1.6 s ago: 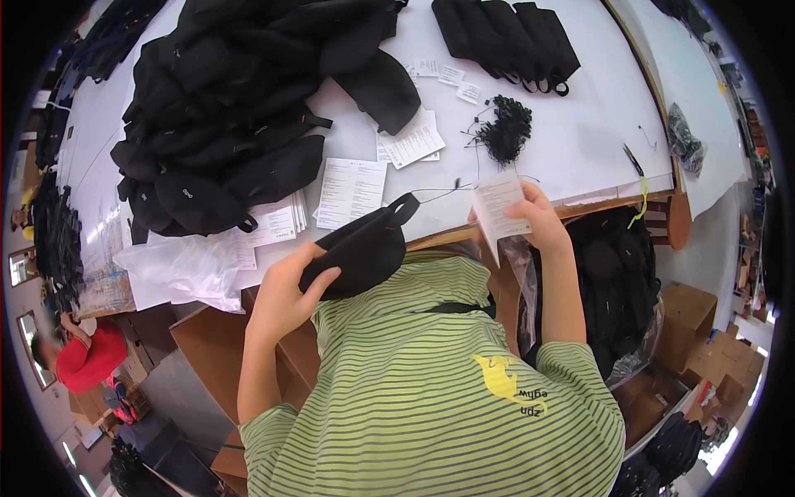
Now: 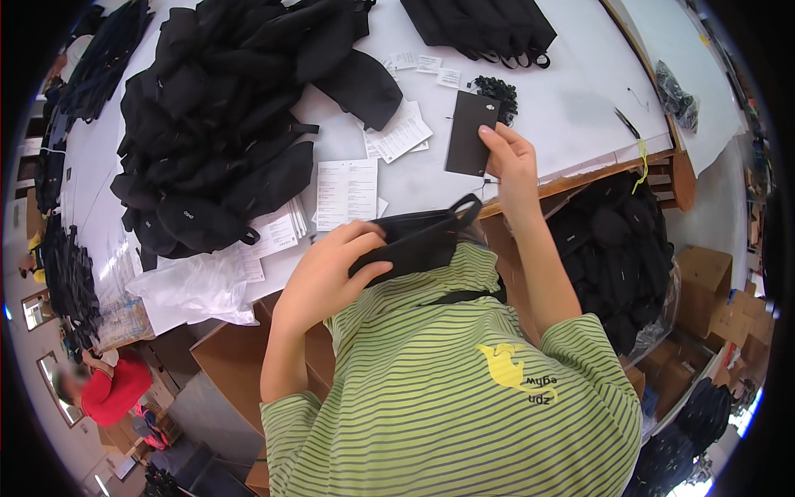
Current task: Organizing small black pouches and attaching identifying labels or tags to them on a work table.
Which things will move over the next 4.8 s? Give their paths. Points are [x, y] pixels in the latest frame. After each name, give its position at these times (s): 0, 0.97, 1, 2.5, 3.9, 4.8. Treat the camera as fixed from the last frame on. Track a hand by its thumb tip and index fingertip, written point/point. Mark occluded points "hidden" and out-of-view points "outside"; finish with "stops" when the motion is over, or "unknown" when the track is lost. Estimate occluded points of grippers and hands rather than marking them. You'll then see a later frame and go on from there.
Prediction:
black zip pouch with loop: [412, 244] [461, 243] [463, 236] [397, 176] [349, 180] [345, 184]
left hand: [388, 268]/[379, 252] [425, 76]/[430, 64] [426, 76]/[429, 65] [394, 187]/[386, 159] [340, 156]/[362, 164] [332, 163]/[348, 159]
right hand: [483, 132]/[475, 137] [498, 270]/[515, 258] [501, 263]/[516, 251] [446, 151]/[423, 143] [394, 242]/[398, 235] [390, 230]/[393, 220]

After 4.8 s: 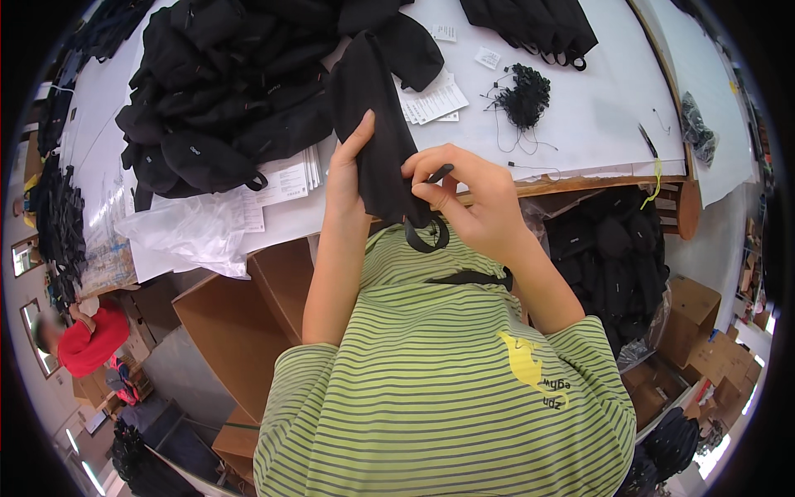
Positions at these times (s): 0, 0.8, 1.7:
black zip pouch with loop: [376, 134] [406, 114] [512, 64]
left hand: [363, 114]/[380, 112] [362, 119]/[385, 101] [381, 142]/[365, 117]
right hand: [419, 186]/[426, 177] [435, 178]/[447, 135] [565, 90]/[561, 84]

